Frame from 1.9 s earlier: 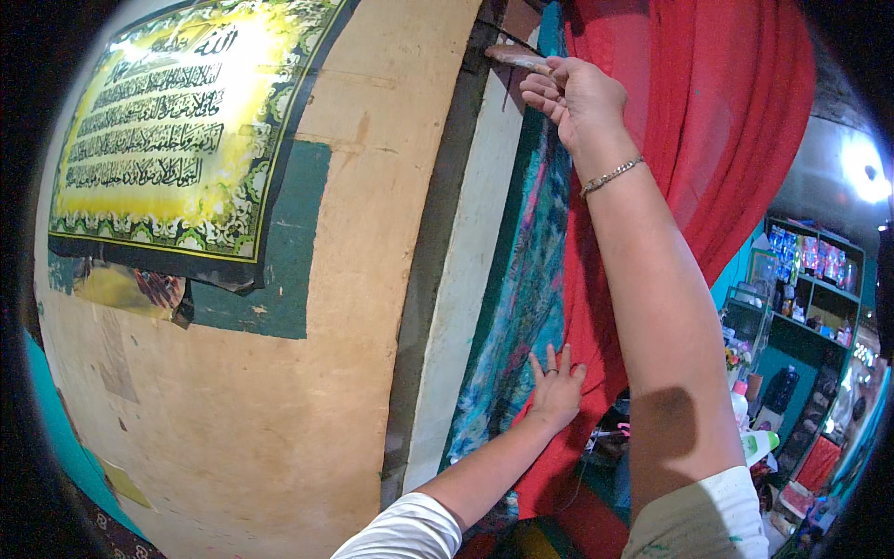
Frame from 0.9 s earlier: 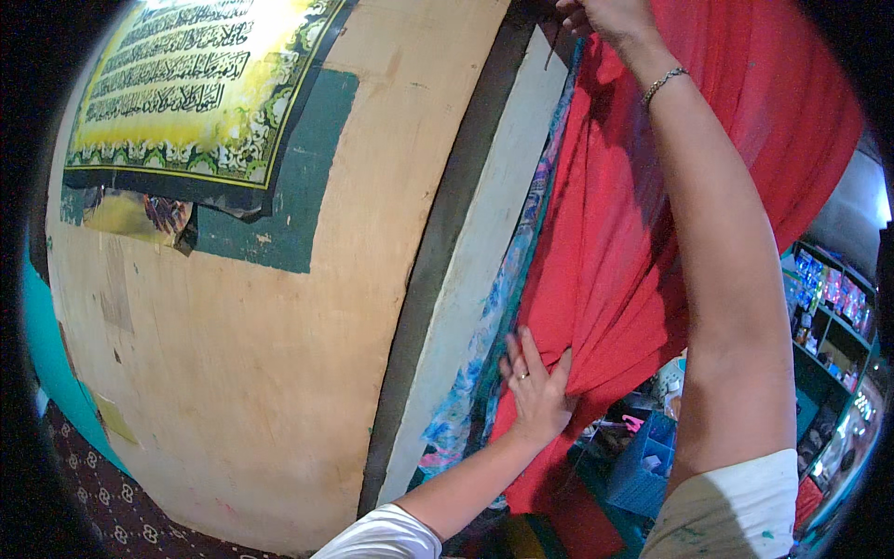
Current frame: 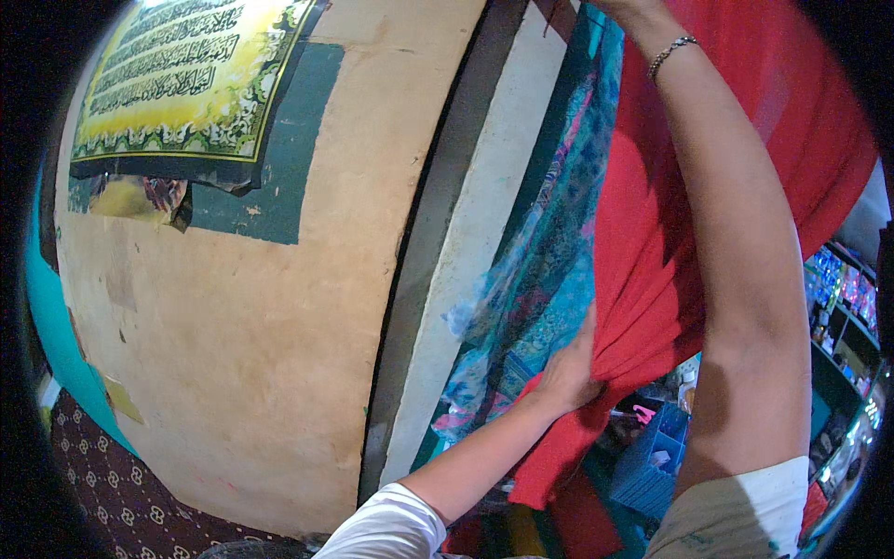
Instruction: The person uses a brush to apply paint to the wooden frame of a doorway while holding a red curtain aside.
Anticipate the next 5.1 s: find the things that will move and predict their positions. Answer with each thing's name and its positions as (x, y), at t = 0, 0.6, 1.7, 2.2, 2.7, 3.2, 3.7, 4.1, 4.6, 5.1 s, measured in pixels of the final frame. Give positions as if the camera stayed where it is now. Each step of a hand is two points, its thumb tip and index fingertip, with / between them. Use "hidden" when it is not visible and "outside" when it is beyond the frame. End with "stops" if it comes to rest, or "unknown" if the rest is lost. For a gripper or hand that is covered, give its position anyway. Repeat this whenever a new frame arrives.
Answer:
paintbrush: outside outside outside outside outside outside (574, 3) outside outside outside
red curtain: (664, 224) (642, 196) (785, 145) (756, 142) (721, 131) (732, 117) (765, 151) (777, 151) (790, 152) (786, 144)
blue floral curtain: (538, 279) (493, 279) (578, 230) (535, 233) (470, 233) (540, 276) (613, 270) (614, 265) (600, 273) (602, 269)
left hand: (599, 383)/(584, 303) (574, 348)/(548, 279) (633, 374)/(636, 363) (592, 383)/(579, 339) (561, 355)/(474, 307) (567, 350)/(558, 329) (616, 348)/(623, 327) (615, 363)/(632, 329) stops
right hand: outside outside outside outside outside outside (585, 17)/(582, 5) outside outside outside

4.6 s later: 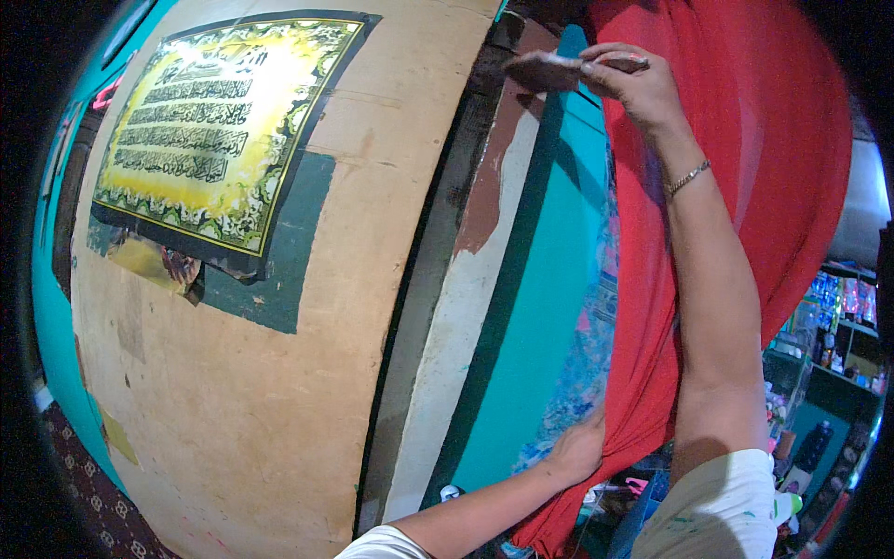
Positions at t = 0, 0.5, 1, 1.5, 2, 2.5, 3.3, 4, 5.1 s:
paintbrush: (564, 66) (567, 53) (558, 40) (566, 32) (563, 43) (547, 86) (469, 205) (525, 73) (456, 233)
red curtain: (761, 196) (756, 189) (747, 173) (746, 169) (755, 181) (741, 198) (722, 206) (754, 165) (726, 186)
blue floral curtain: (587, 356) (589, 353) (580, 352) (578, 347) (586, 347) (582, 350) (570, 384) (584, 360) (558, 403)
left hand: (600, 449)/(615, 410) (602, 442)/(617, 404) (594, 446)/(608, 402) (585, 451)/(600, 406) (587, 457)/(604, 412) (594, 464)/(608, 413) (587, 470)/(599, 419) (600, 472)/(619, 423) (613, 477)/(626, 432)
right hand: (587, 66)/(584, 57) (582, 55)/(582, 47) (576, 41)/(575, 33) (576, 39)/(573, 30) (580, 43)/(581, 38) (557, 93)/(561, 90) (478, 249)/(482, 245) (536, 55)/(538, 52) (470, 229)/(492, 241)

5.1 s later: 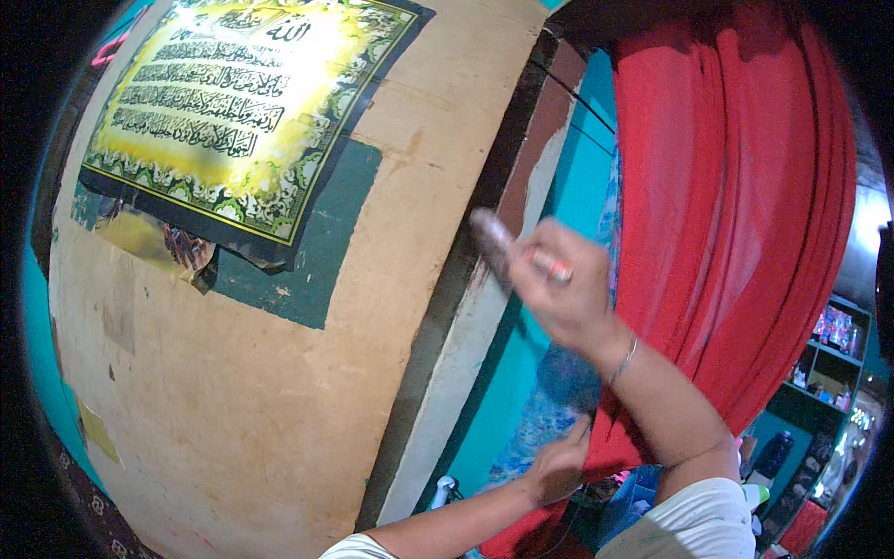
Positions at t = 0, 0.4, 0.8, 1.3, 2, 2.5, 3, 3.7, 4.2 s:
paintbrush: (506, 245) (543, 219) (593, 135) (579, 194) (602, 164) (551, 263) (620, 129) (614, 94) (617, 83)
red curtain: (719, 224) (738, 228) (740, 252) (741, 266) (713, 302) (683, 306) (727, 282) (730, 256) (733, 256)
blue floral curtain: (559, 398) (582, 366) (584, 361) (603, 369) (589, 375) (576, 395) (585, 350) (569, 332) (572, 334)
left hand: (609, 464)/(619, 424) (601, 470)/(615, 421) (597, 472)/(616, 416) (617, 468)/(636, 416) (614, 464)/(629, 434) (608, 467)/(612, 427) (611, 468)/(617, 425) (576, 470)/(587, 428) (576, 471)/(590, 422)
right hand: (520, 243)/(538, 255) (566, 206)/(569, 203) (601, 144)/(605, 143) (599, 183)/(602, 185) (617, 151)/(616, 156) (564, 227)/(568, 231) (651, 127)/(648, 129) (627, 96)/(630, 92) (635, 79)/(637, 77)

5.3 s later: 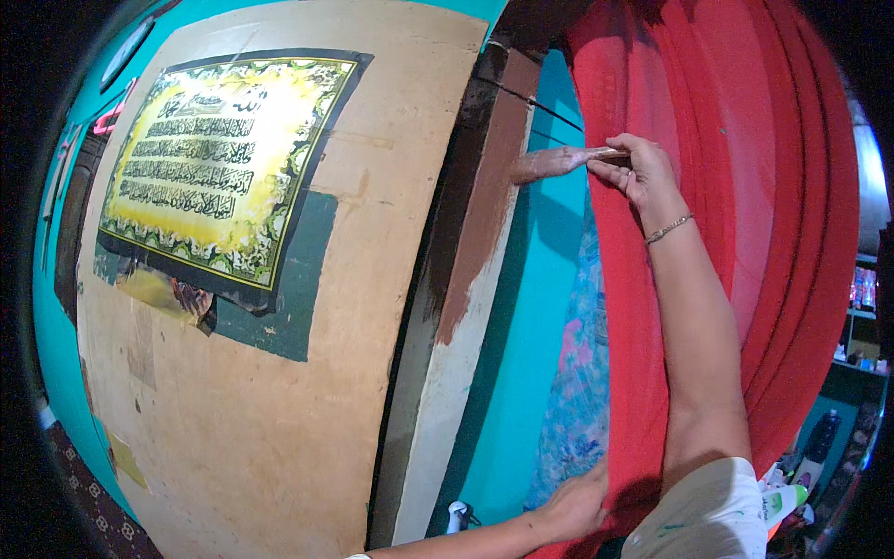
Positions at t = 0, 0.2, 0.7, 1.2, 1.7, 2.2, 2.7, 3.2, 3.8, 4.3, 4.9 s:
paintbrush: (564, 159) (564, 137) (558, 89) (566, 127) (561, 112) (468, 371) (500, 197) (435, 443) (482, 148) (410, 468) (471, 269)
red curtain: (754, 238) (747, 244) (744, 247) (746, 249) (757, 255) (741, 251) (754, 273) (739, 282) (763, 268) (742, 292) (756, 302)
blue floral curtain: (580, 377) (576, 369) (570, 366) (575, 360) (596, 364) (616, 305) (601, 390) (614, 363) (599, 398) (599, 384) (578, 464)
left hand: (604, 504)/(622, 453) (601, 501)/(614, 448) (593, 496)/(609, 446) (595, 496)/(610, 445) (621, 504)/(624, 440) (648, 510)/(657, 473) (637, 517)/(636, 462) (639, 535)/(642, 489) (625, 535)/(632, 487) (632, 534)/(634, 499) (633, 535)/(643, 501)
right hand: (613, 135)/(606, 142) (610, 125)/(605, 128) (594, 76)/(594, 80) (603, 110)/(597, 113) (585, 98)/(590, 99) (486, 368)/(486, 362) (505, 211)/(512, 206) (458, 466)/(446, 456) (497, 110)/(507, 124) (424, 486)/(426, 481) (489, 288)/(498, 290)

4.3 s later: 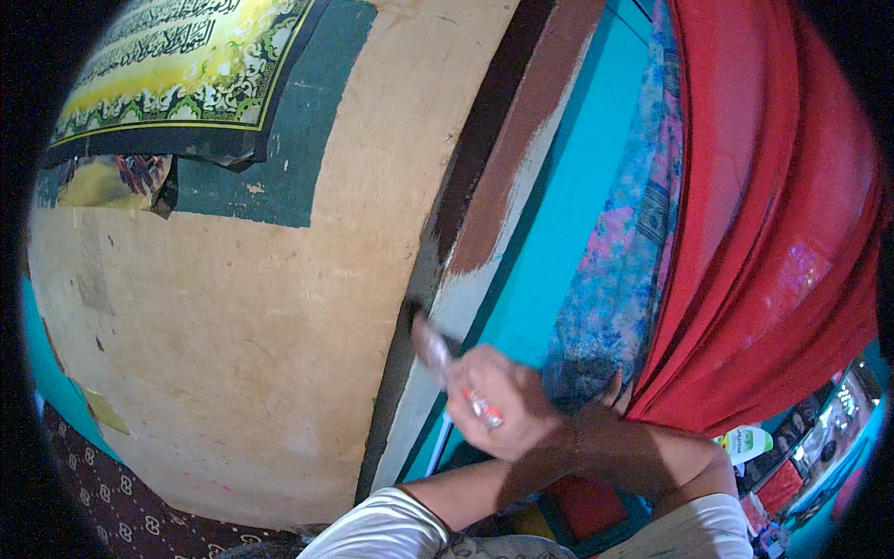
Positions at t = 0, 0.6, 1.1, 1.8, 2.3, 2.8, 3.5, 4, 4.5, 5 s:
paintbrush: (441, 361) (564, 119) (439, 390) (447, 315) (451, 306) (480, 354) (521, 229) (467, 341) (612, 57) (636, 31)
red curtain: (768, 238) (781, 253) (765, 269) (755, 263) (749, 265) (759, 273) (743, 258) (746, 267) (774, 239) (780, 229)
blue floral curtain: (615, 273) (587, 353) (621, 285) (612, 277) (619, 269) (622, 281) (622, 254) (615, 285) (608, 313) (612, 300)
left hand: (631, 436)/(634, 400) (634, 437)/(646, 404) (637, 453)/(655, 419) (618, 443)/(632, 402) (610, 457)/(627, 413) (609, 445)/(617, 399) (609, 442)/(618, 393) (611, 454)/(626, 408) (613, 436)/(632, 394) (611, 443)/(631, 401)
right hand: (458, 382)/(462, 376) (584, 146)/(593, 152) (447, 402)/(459, 399) (452, 349)/(460, 339) (482, 341)/(484, 334) (479, 420)/(478, 408) (516, 324)/(522, 311) (486, 387)/(490, 380) (618, 95)/(619, 78) (643, 52)/(639, 36)

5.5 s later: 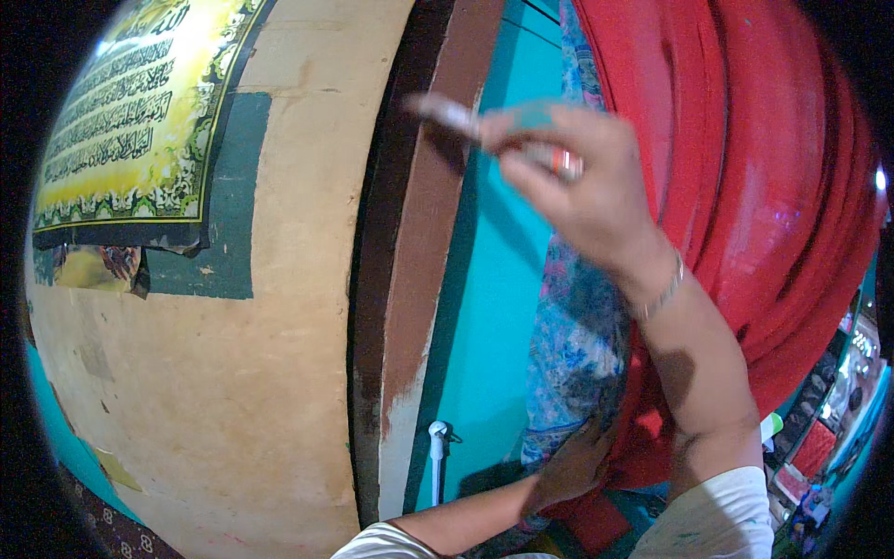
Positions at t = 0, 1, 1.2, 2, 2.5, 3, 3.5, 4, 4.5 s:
paintbrush: (468, 123) (527, 231) (485, 267) (632, 428) (809, 496) (778, 502) (795, 526) hidden (802, 528)
red curtain: (747, 210) (772, 306) (738, 308) (624, 242) (618, 230) (606, 105) (658, 224) (696, 267) (723, 254)
blue floral curtain: (576, 335) (571, 406) (561, 496) (564, 496) (589, 441) (728, 334) (673, 371) (590, 322) (630, 327)
left hand: (607, 461)/(617, 411) (600, 482)/(614, 459) (636, 512)/(652, 493) (613, 375)/(617, 354) (665, 232)/(656, 220) (675, 138)/(664, 130) (659, 319)/(645, 312) (639, 401)/(637, 395) (631, 398)/(641, 393)
right hand: (511, 162)/(501, 148) (556, 218)/(565, 193) (507, 237)/(525, 238) (714, 445)/(704, 412) unknown

